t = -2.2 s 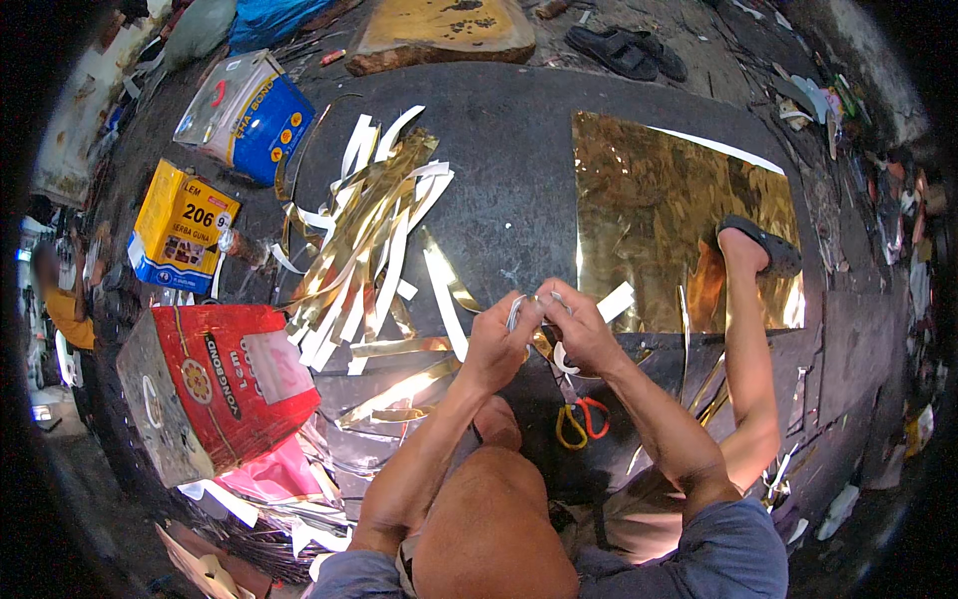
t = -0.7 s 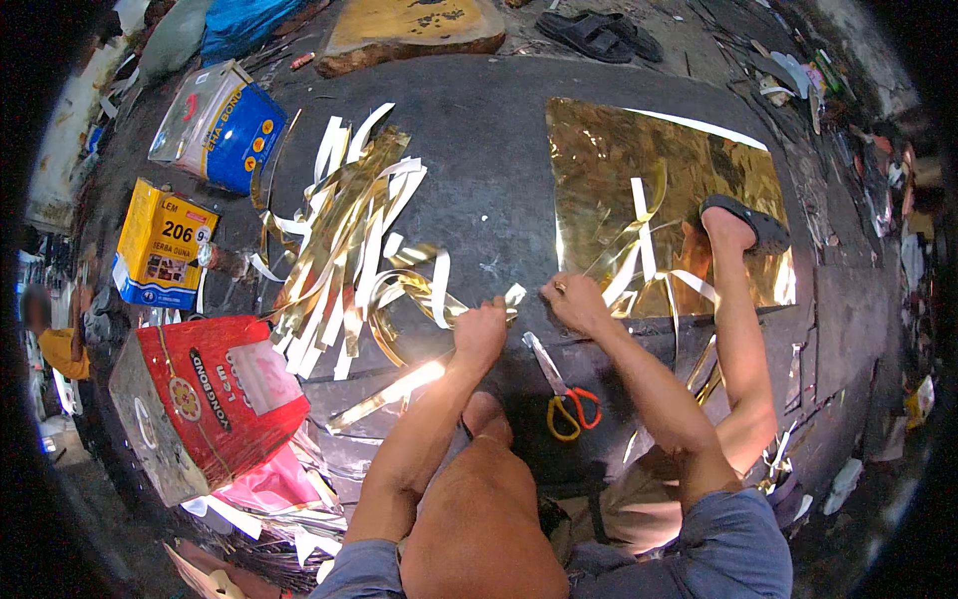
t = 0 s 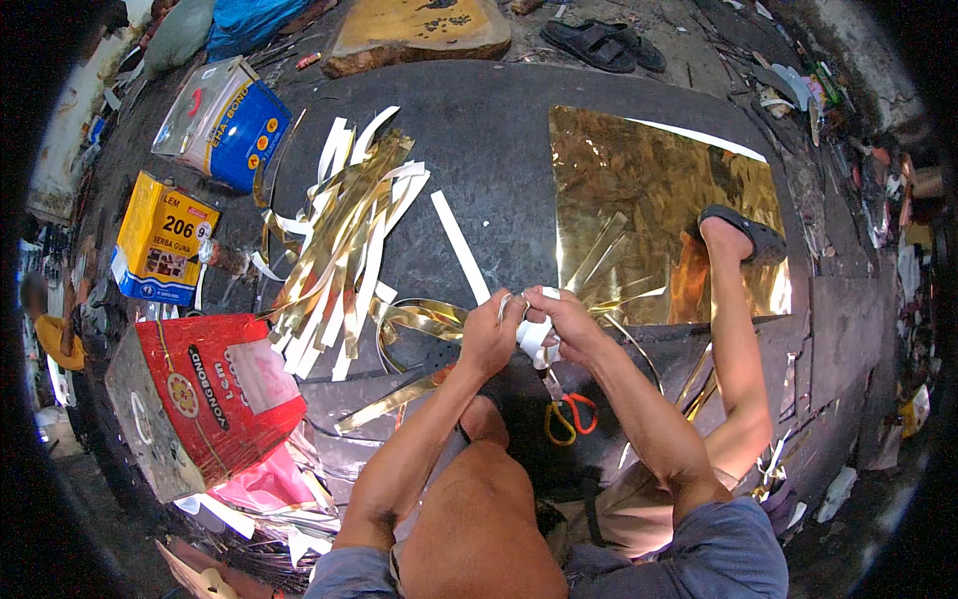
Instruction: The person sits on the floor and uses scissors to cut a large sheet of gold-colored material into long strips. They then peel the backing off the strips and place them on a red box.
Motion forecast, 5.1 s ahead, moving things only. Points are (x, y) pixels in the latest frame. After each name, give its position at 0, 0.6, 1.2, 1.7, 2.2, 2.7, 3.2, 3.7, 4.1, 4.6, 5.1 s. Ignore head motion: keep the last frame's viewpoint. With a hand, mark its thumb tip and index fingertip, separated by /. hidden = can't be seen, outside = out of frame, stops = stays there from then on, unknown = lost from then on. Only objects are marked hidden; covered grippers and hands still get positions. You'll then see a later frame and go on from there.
red Yongbond glue tin: (205, 401) (205, 401) (205, 401) (205, 401) (205, 401) (205, 401) (203, 381) (205, 376) (119, 417) (485, 216) (517, 202)
gold strip with white backing: hidden hidden hidden hidden hidden (204, 142) (569, 60) (795, 378) (822, 420) (804, 418) (724, 392)
bunch of gold and white strips: (449, 307) (443, 288) (302, 248) (192, 135) (256, 238) hidden hidden hidden hidden hidden hidden
bunch of gold and white strips: (576, 307) (572, 295) (722, 257) (683, 42) (312, 353) hidden hidden hidden hidden hidden hidden
long gold strip: (412, 392) (466, 334) hidden hidden hidden hidden hidden hidden hidden hidden hidden
left hand: (517, 297)/(512, 313) (421, 254)/(427, 270) (196, 155)/(206, 147) (123, 168)/(138, 170) (203, 263)/(203, 263) (208, 317)/(160, 283) (146, 404)/(125, 390) (135, 406)/(139, 411) unknown
right hand: (528, 293)/(531, 304) (600, 253)/(590, 255) (803, 221)/(797, 225) outside (319, 335)/(297, 306) (209, 147)/(216, 150) outside (851, 305)/(841, 302) (886, 385)/(871, 374) (850, 363)/(843, 361) (755, 347)/(748, 348)

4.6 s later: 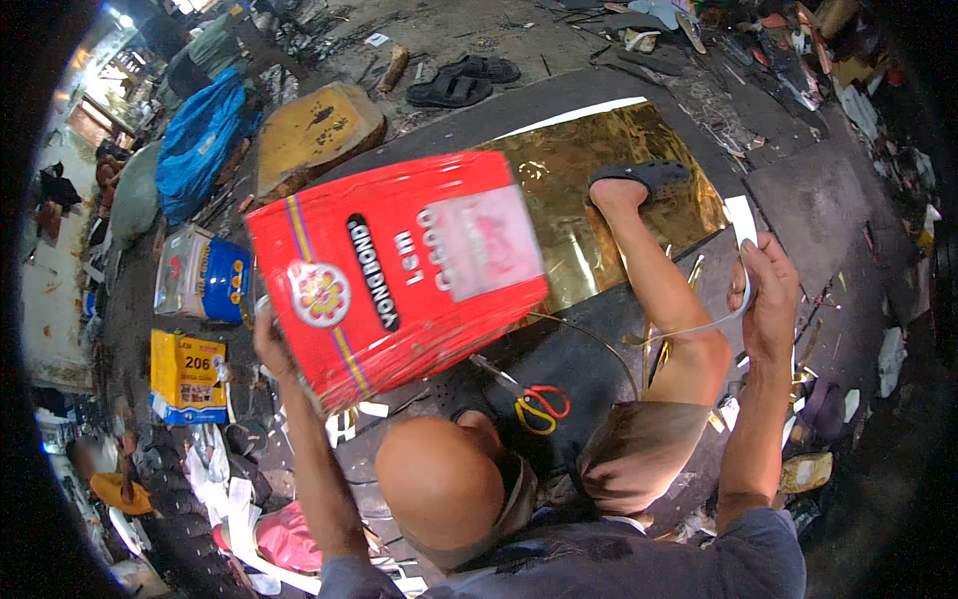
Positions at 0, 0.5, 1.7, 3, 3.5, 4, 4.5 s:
red Yongbond glue tin: (397, 277) (440, 251) (427, 253) stops
gold strip with white backing: (718, 320) (600, 334) (430, 241) (403, 261) (408, 260) (418, 265) (418, 266)
left hand: (269, 306)/(283, 288) (343, 289)/(354, 280) (410, 237)/(392, 207) (483, 222)/(479, 218) (479, 215)/(476, 216) (500, 208)/(500, 206) (505, 203)/(505, 202)
right hand: (746, 241)/(740, 243) (611, 282)/(611, 285) (475, 217)/(479, 210) (501, 215)/(496, 207) (498, 213)/(505, 193) (508, 194)/(521, 204) (520, 188)/(521, 201)

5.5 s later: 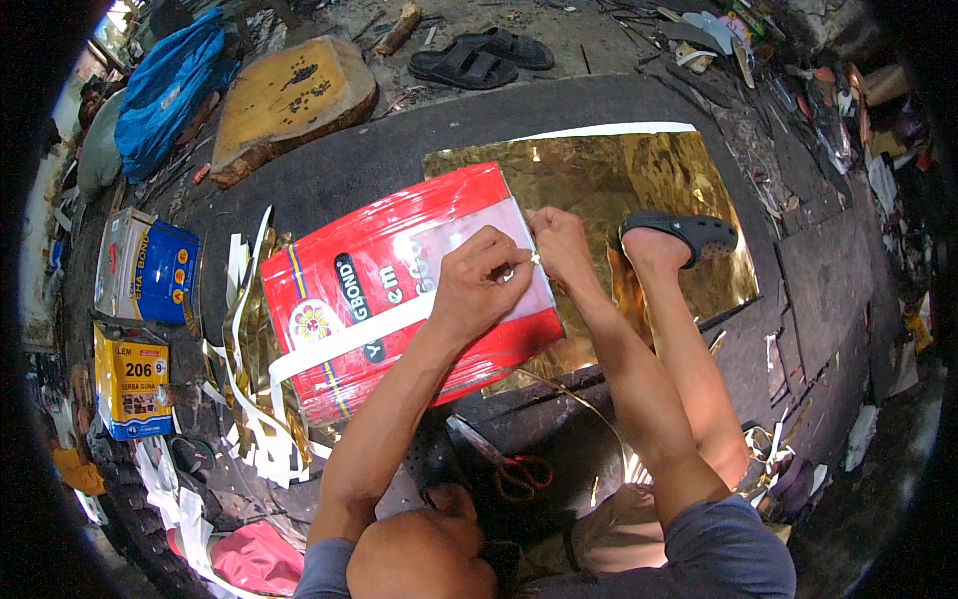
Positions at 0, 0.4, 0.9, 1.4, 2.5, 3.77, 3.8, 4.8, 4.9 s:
gold strip with white backing: (397, 317) (396, 313) (411, 304) (416, 303) (423, 298) (541, 268) (541, 268) (559, 268) (560, 269)
right hand: (530, 214)/(529, 229) (534, 231)/(536, 243) (546, 245)/(548, 254) (558, 189)/(563, 207) (536, 208)/(534, 226) (564, 243)/(575, 246) (564, 245)/(575, 247) (586, 238)/(596, 243) (589, 235)/(599, 242)

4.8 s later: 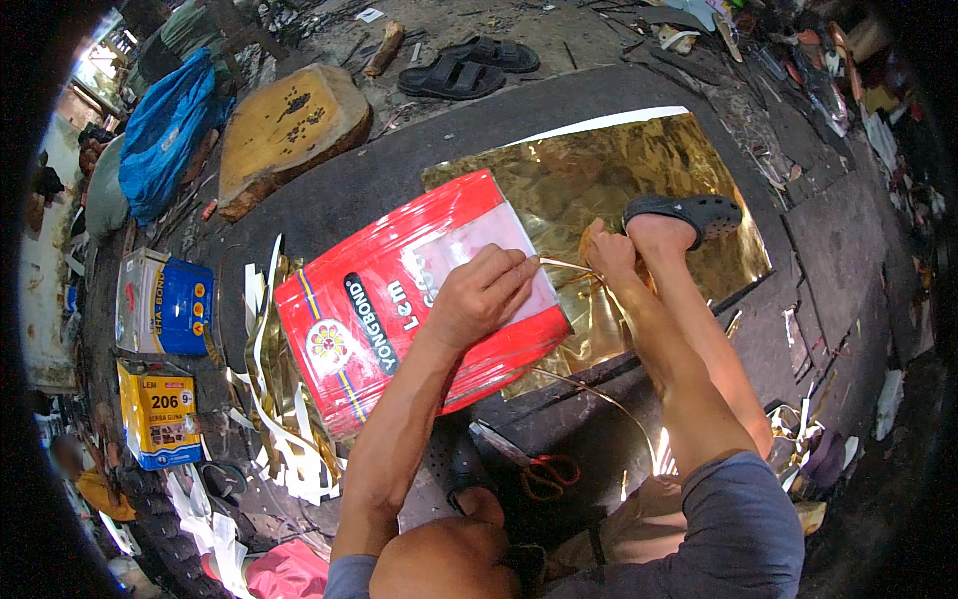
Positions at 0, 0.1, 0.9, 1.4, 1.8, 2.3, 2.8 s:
gold strip with white backing: (566, 265) (567, 266) (547, 259) (601, 235) (532, 333) outside (598, 594)
left hand: (525, 279)/(537, 264) (525, 279)/(536, 266) (523, 284)/(534, 266) (556, 290)/(544, 240) (525, 286)/(520, 308) unknown
right hand: (592, 233)/(602, 237) (594, 230)/(605, 236) (539, 194)/(547, 205) (633, 194)/(627, 215) (532, 350)/(519, 361) outside/(580, 586) (694, 584)/(672, 582)

